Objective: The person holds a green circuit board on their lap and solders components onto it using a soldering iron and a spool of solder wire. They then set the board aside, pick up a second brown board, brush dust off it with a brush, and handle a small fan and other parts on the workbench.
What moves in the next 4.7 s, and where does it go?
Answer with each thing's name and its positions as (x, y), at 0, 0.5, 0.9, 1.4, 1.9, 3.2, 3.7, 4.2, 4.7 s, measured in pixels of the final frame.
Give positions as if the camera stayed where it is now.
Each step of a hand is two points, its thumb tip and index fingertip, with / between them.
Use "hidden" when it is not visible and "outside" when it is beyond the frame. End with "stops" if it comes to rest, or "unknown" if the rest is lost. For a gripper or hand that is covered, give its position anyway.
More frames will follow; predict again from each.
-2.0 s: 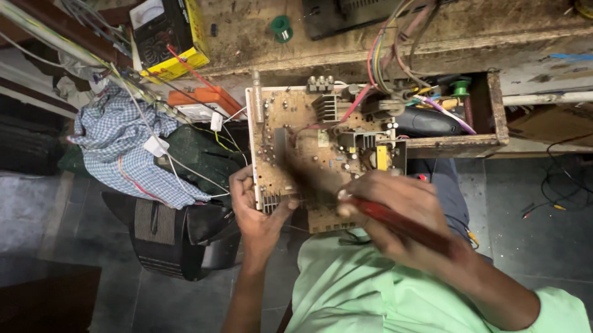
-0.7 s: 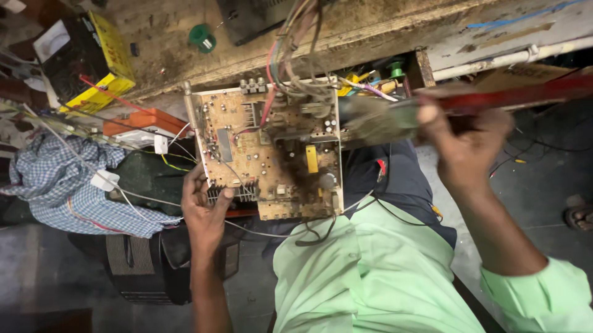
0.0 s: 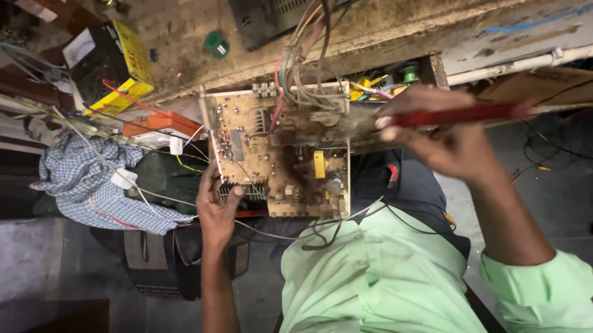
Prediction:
brown circuit board with green underside: (281, 148) (286, 149) (289, 150) (293, 149) (287, 149) (280, 157) (278, 164) (280, 169) (285, 173)
red-handled paintbrush: (417, 119) (404, 135) (319, 120) (331, 107) (464, 106) (455, 142) (376, 195) (382, 197) (389, 203)
left hand: (240, 186)/(217, 158) (247, 185)/(225, 156) (252, 182)/(229, 155) (255, 179)/(232, 153) (246, 183)/(223, 157) (223, 177)/(194, 159) (229, 199)/(202, 187) (235, 209)/(207, 196) (237, 208)/(209, 200)
right hand: (385, 133)/(387, 123) (364, 145)/(369, 129) (319, 127)/(305, 120) (314, 118)/(314, 115) (439, 97)/(443, 101) (437, 149)/(423, 139) (385, 198)/(356, 147) (385, 196)/(354, 154) (395, 207)/(361, 158)

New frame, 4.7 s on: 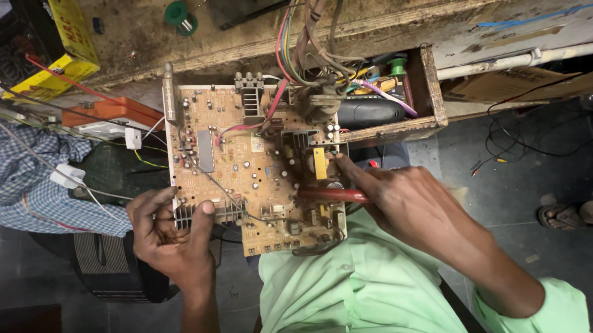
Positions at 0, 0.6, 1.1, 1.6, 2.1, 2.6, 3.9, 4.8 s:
brown circuit board with green underside: (259, 165) (255, 164) (255, 163) (255, 164) (257, 164) (258, 160) (257, 146) (253, 146)
red-handled paintbrush: (366, 196) (347, 182) (387, 158) (333, 131) (328, 134) (319, 127) (386, 139) (377, 159)
left hand: (206, 203)/(173, 195) (197, 198)/(167, 193) (195, 198)/(166, 192) (197, 197)/(164, 188) (195, 193)/(164, 188) (199, 186)/(168, 182) (190, 167)/(154, 156) (148, 164)/(139, 139)
right hand: (372, 199)/(339, 150) (356, 192)/(324, 154) (362, 167)/(366, 125) (327, 153)/(341, 127) (329, 152)/(332, 137) (341, 141)/(338, 131) (357, 148)/(369, 158) (351, 152)/(340, 153)

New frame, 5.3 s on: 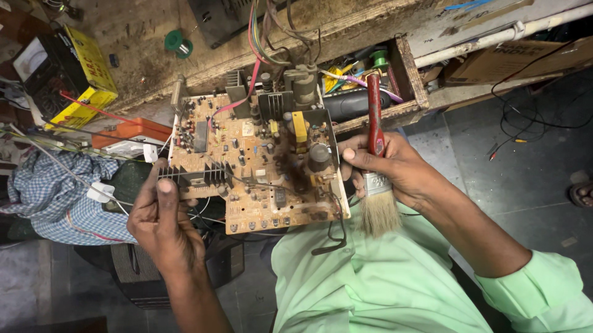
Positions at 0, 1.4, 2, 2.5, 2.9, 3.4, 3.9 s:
brown circuit board with green underside: (258, 154) (284, 140) (281, 136) (276, 143) (274, 146) (271, 146) (264, 152)
red-handled paintbrush: (376, 155) (400, 148) (392, 145) (381, 149) (376, 150) (372, 150) (381, 155)
left hand: (166, 182)/(160, 162) (326, 142)/(310, 115) (353, 104)/(353, 84) (350, 141)/(347, 96) (350, 156)/(343, 107) (336, 133)/(338, 113) (335, 244)/(321, 195)
right hand: (349, 154)/(338, 153) (369, 160)/(375, 155) (362, 161)/(367, 158) (348, 162)/(379, 167) (345, 162)/(361, 168) (347, 167)/(346, 166) (352, 165)/(352, 167)

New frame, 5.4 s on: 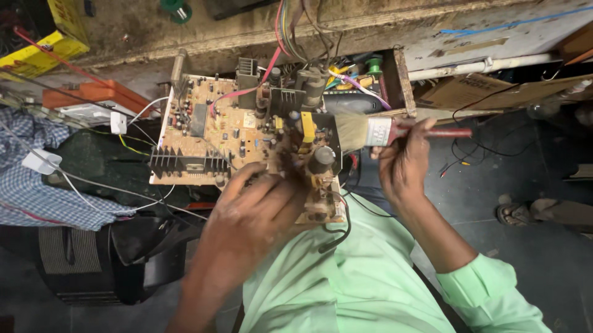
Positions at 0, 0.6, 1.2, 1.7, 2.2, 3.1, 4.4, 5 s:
brown circuit board with green underside: (250, 143) (256, 149) (260, 156) (273, 153) (276, 152) (278, 147) (276, 148) (255, 151)
red-handled paintbrush: (398, 131) (421, 78) (377, 100) stops
black headlamp torch with orange rim: hidden hidden hidden hidden hidden (357, 107) (354, 110) (374, 102)
left hand: (302, 225)/(304, 191) (288, 229)/(285, 189) (300, 220)/(298, 192) (328, 223)/(341, 182) (327, 219)/(340, 193) (328, 222)/(337, 191) (328, 223)/(336, 191) (272, 229)/(269, 203)
right hand: (428, 123)/(394, 123) (409, 85)/(399, 85) outside unknown

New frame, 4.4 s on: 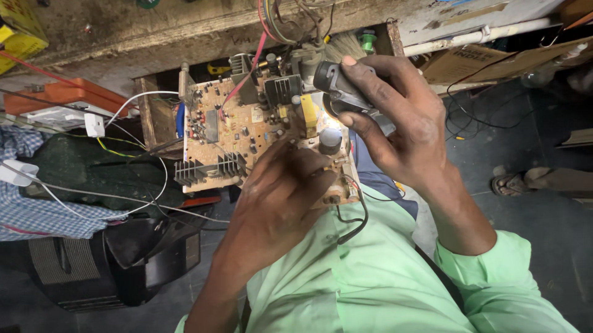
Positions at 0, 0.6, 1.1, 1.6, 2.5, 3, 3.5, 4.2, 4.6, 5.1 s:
brown circuit board with green underside: (264, 137) (242, 142) (201, 136) (207, 118) (183, 120) (180, 129) (173, 139) (172, 136) (178, 143) (232, 150)
black headlamp torch with orange rim: (343, 90) (370, 78) (333, 106) (334, 102) (319, 107) (314, 110) (308, 121) (308, 119) (310, 126) (377, 135)
left hand: (324, 209)/(330, 177) (267, 221)/(261, 195) (163, 210)/(135, 170) (152, 175)/(110, 135) (120, 177)/(79, 132) (124, 193)/(85, 145) (115, 202)/(75, 155) (112, 201)/(74, 156) (126, 206)/(91, 162) (258, 234)/(253, 211)
right hand: (342, 116)/(351, 64) (364, 111)/(390, 47) (330, 138)/(353, 82) (324, 130)/(355, 76) (309, 135)/(334, 78) (306, 140)/(330, 81) (301, 150)/(321, 92) (300, 151)/(321, 91) (303, 152)/(329, 92) (381, 162)/(419, 98)

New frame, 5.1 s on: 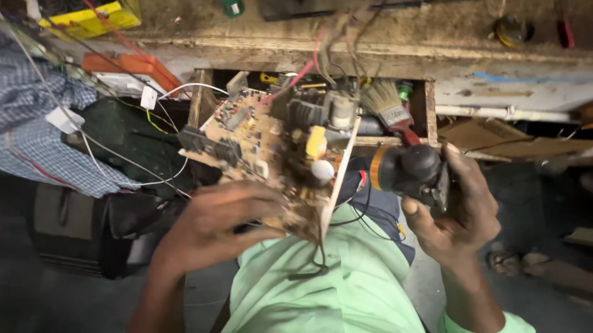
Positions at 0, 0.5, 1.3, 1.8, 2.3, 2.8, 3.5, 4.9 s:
brown circuit board with green underside: (273, 153) (290, 148) (284, 156) (276, 153) (274, 154) (273, 149) (274, 152) (280, 116)
black headlamp torch with orange rim: (410, 172) (425, 160) (470, 127) outside outside outside stops
left hand: (274, 235)/(277, 212) (331, 193)/(337, 182) (334, 150)/(342, 143) (326, 155)/(329, 147) (331, 147)/(335, 142) (319, 114)/(318, 122) (334, 181)/(330, 154) (211, 114)/(246, 71)
right hand: (403, 199)/(452, 151) (427, 188)/(479, 140) (465, 148)/(519, 106) outside unknown

